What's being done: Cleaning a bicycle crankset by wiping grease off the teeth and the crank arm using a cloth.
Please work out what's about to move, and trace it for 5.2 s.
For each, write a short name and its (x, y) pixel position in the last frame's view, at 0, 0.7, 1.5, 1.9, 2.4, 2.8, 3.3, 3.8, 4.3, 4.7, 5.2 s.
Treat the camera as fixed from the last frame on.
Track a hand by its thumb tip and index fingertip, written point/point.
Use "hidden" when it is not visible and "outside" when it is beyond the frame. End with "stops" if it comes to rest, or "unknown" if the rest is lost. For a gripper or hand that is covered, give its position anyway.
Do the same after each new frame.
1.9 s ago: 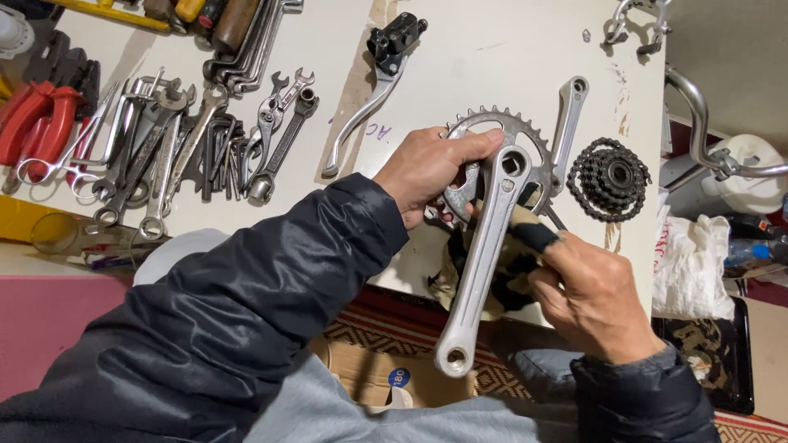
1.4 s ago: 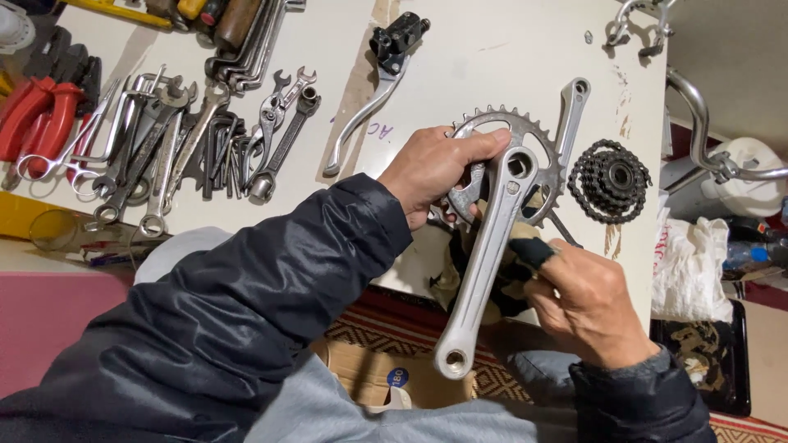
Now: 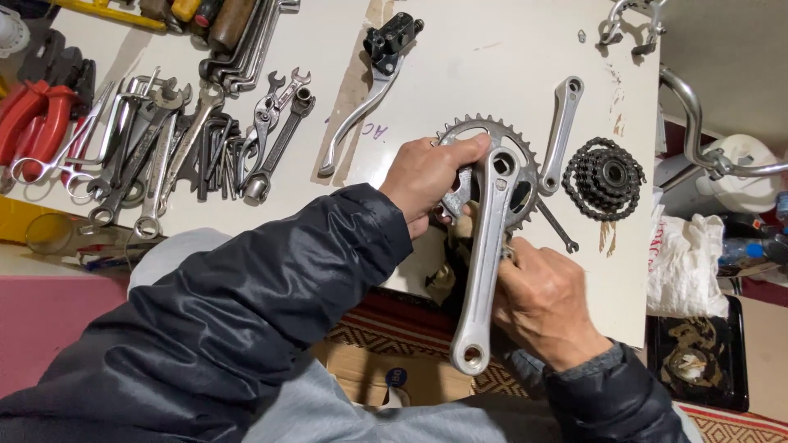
silver crankset with chainring: (495, 197) (494, 176) (517, 188) (510, 178) (518, 218) (524, 205) (470, 131) (479, 130) (502, 152) (511, 150) (506, 167)
camouflage cloth: (458, 265) (527, 239) (541, 223) (558, 227) (582, 192) (594, 183) (544, 196) (484, 208) (579, 172) (590, 158) (603, 141)
left hand: (486, 137)/(462, 160) (489, 113)/(477, 131) (496, 134)/(493, 160) (479, 116)/(473, 143) (534, 152)/(510, 179) (525, 221)/(500, 253) (467, 150)/(461, 200) (470, 149)/(459, 200) (485, 167)/(471, 218) (496, 172)/(482, 226) (488, 187)/(466, 232)
right hand: (506, 265)/(505, 289) (545, 240)/(544, 224) (542, 214)/(574, 189) (591, 205)/(621, 189) (567, 182)/(591, 166) (599, 156)/(627, 151) (611, 163)/(634, 152) (487, 240)/(497, 218) (546, 184)/(581, 161) (604, 129)/(626, 131) (535, 171)/(564, 149)

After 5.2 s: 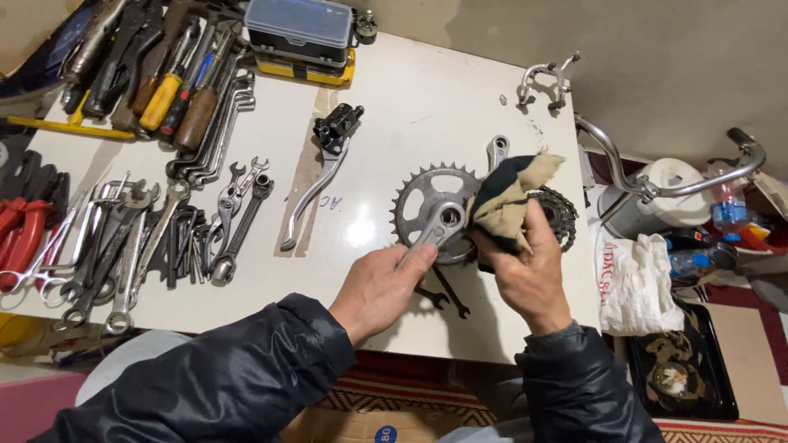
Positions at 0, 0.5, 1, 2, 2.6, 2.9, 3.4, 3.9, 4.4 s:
silver crankset with chainring: (441, 224) (448, 236) (452, 242) (450, 250) (458, 256) (435, 214) (453, 209) (453, 206) (462, 181)
camouflage cloth: (507, 199) (530, 220) (504, 204) (530, 201) (525, 211) (511, 236) (521, 232) (506, 232) (533, 221)
left hand: (427, 244)/(417, 285) (430, 257)/(414, 297) (437, 260)/(417, 303) (430, 266)/(409, 308) (440, 276)/(416, 308) (417, 238)/(414, 277) (445, 249)/(436, 270) (427, 243)/(422, 273) (432, 252)/(434, 257)
right hand: (459, 228)/(478, 209) (502, 210)/(512, 187) (491, 194)/(499, 178) (534, 194)/(531, 187) (507, 197)/(519, 178) (552, 205)/(522, 191) (503, 211)/(532, 201) (497, 216)/(503, 209) (566, 194)/(548, 204)

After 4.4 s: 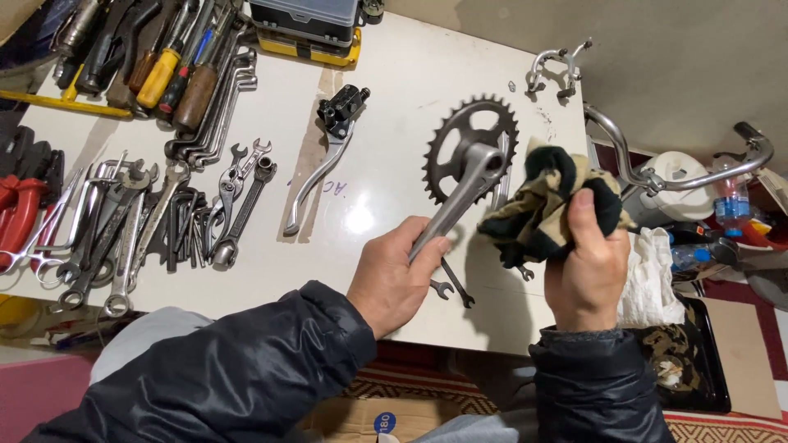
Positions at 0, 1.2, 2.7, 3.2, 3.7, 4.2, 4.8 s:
silver crankset with chainring: (473, 166) (466, 190) (466, 177) (479, 181) (483, 184) (490, 176) (484, 183)
camouflage cloth: (545, 209) (503, 207) (481, 207) (471, 228) (474, 217) (487, 212) (481, 218)
right hand: (582, 182)/(562, 191) (523, 184)/(505, 203) (502, 203)/(502, 177) (502, 180)/(492, 167) (496, 192)/(498, 186) (513, 177)/(507, 177) (507, 175)/(513, 176)

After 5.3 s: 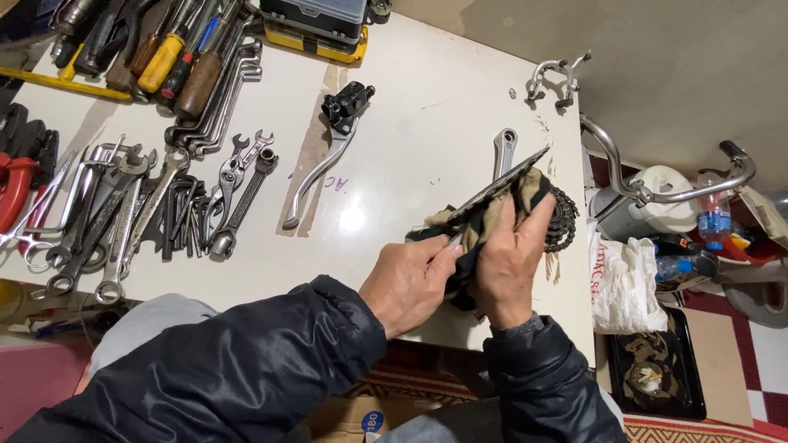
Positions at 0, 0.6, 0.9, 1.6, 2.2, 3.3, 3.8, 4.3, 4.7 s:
silver crankset with chainring: (496, 190) (491, 193) (483, 175) (487, 191) (487, 193) (501, 191) (507, 201) (499, 189) (503, 200)
camouflage cloth: (480, 228) (501, 230) (481, 220) (482, 236) (471, 243) (476, 234) (485, 251) (476, 241) (490, 264)
left hand: (458, 248)/(457, 257) (456, 244)/(451, 244) (452, 235)/(452, 242) (454, 248)/(445, 234) (453, 251)/(445, 239) (464, 248)/(460, 239) (462, 255)/(453, 232) (464, 247)/(461, 238) (458, 256)/(448, 233)
right hand: (507, 211)/(515, 184) (549, 190)/(524, 166) (494, 221)/(488, 182) (528, 194)/(511, 195) (524, 186)/(506, 191) (523, 194)/(509, 192) (551, 178)/(527, 180) (532, 190)/(511, 190) (531, 187)/(506, 198)

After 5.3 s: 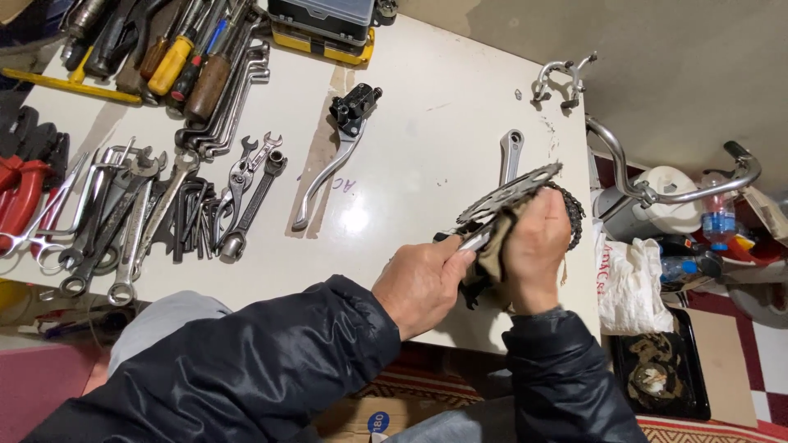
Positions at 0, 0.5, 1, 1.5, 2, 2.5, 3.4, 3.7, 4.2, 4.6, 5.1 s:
silver crankset with chainring: (507, 197) (516, 192) (498, 183) (513, 191) (509, 180) (512, 193) (507, 191) (500, 187) (500, 188) (498, 190) (507, 181)
camouflage cloth: (491, 252) (497, 250) (480, 244) (504, 259) (484, 244) (495, 250) (494, 246) (476, 247) (489, 238) (479, 240) (496, 237)
left hand: (471, 257)/(462, 241) (473, 253)/(465, 237) (466, 244)/(463, 238) (471, 252)/(462, 237) (469, 241)/(472, 239) (471, 252)/(464, 237) (467, 248)/(459, 236) (463, 245)/(465, 239) (465, 249)/(458, 239) stops
right hand: (545, 192)/(523, 210) (567, 187)/(518, 229) (528, 187)/(511, 183) (549, 181)/(525, 200) (524, 187)/(518, 184) (546, 193)/(516, 195) (537, 184)/(513, 191) (505, 207)/(515, 188) (535, 187)/(531, 197) (520, 204)/(514, 204) (543, 180)/(533, 196)

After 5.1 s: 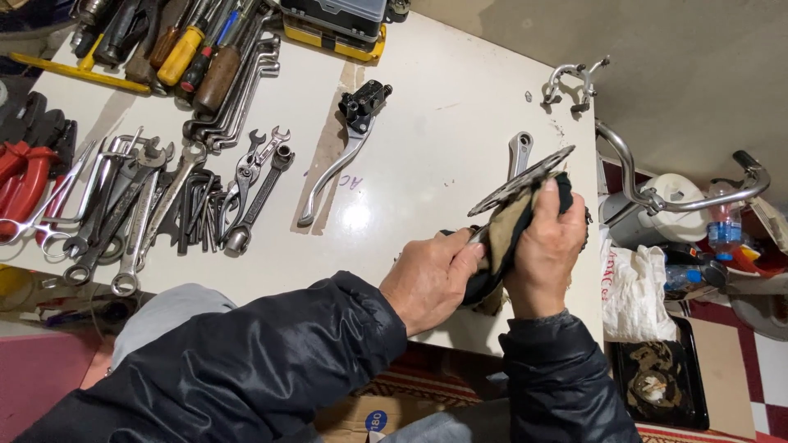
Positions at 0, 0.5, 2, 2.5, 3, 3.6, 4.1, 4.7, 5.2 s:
silver crankset with chainring: (518, 183) (501, 184) (521, 160) (516, 154) (517, 154) (513, 163) (516, 176) (515, 179) (523, 189)
camouflage cloth: (505, 239) (480, 241) (494, 236) (480, 237) (487, 234) (484, 231) (504, 240) (490, 239) (497, 244)
left hand: (478, 247)/(473, 240) (464, 241)/(462, 236) (468, 222)/(456, 251) (460, 217)/(453, 247) (463, 221)/(451, 248) (463, 225)/(452, 252) (462, 233)/(457, 263) (467, 235)/(455, 260) (473, 244)/(459, 266)
right hand: (555, 183)/(544, 199) (501, 200)/(518, 185) (527, 177)/(512, 184) (507, 186)/(499, 191) (514, 174)/(509, 179) (511, 186)/(532, 168) (553, 172)/(546, 180) (544, 191)/(528, 183) (552, 194)/(531, 190)

